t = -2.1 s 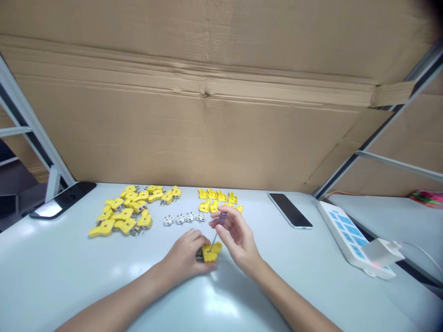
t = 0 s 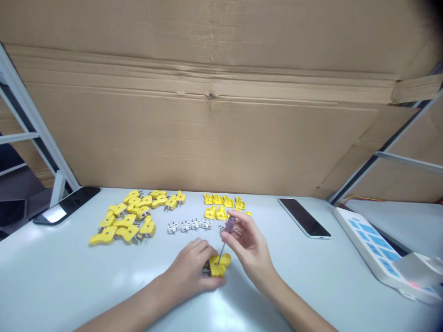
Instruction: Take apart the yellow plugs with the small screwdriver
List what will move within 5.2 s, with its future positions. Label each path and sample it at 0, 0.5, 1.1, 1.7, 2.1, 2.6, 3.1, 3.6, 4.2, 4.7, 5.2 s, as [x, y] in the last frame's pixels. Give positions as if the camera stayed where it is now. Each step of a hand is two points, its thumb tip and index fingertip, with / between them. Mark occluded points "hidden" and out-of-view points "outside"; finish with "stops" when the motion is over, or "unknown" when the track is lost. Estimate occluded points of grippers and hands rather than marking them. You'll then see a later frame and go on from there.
small screwdriver with purple and red handle: [226, 239] [226, 233] [265, 255] [269, 255] stops
yellow plug: [218, 266] [218, 266] [217, 264] [216, 263] [215, 264] [216, 263] [214, 263] [211, 252] [210, 252] [213, 248] [216, 252]
left hand: [220, 281]/[217, 265] [222, 281]/[219, 264] [219, 285]/[218, 258] [215, 279]/[217, 262] [216, 279]/[215, 263] [216, 281]/[216, 264] [214, 275]/[212, 263] [205, 258]/[208, 249] [202, 251]/[216, 242] [205, 257]/[225, 253] [206, 259]/[227, 258]
right hand: [225, 232]/[226, 213] [233, 224]/[232, 204] [255, 240]/[252, 229] [233, 242]/[229, 243] [218, 259]/[214, 265] [222, 258]/[214, 262] [220, 257]/[216, 265] [219, 253]/[215, 259] [213, 248]/[208, 250] [215, 254]/[212, 264] [217, 254]/[215, 262]

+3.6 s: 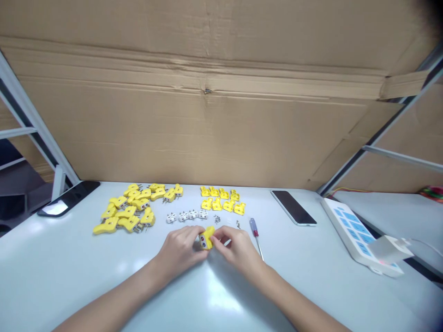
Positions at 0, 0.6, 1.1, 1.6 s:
left hand: [201, 244]/[204, 236] [198, 237]/[212, 229] [201, 242]/[219, 238] [202, 244]/[220, 242]
right hand: [214, 239]/[210, 244] [208, 234]/[204, 236] [211, 240]/[208, 248] [212, 240]/[210, 246]

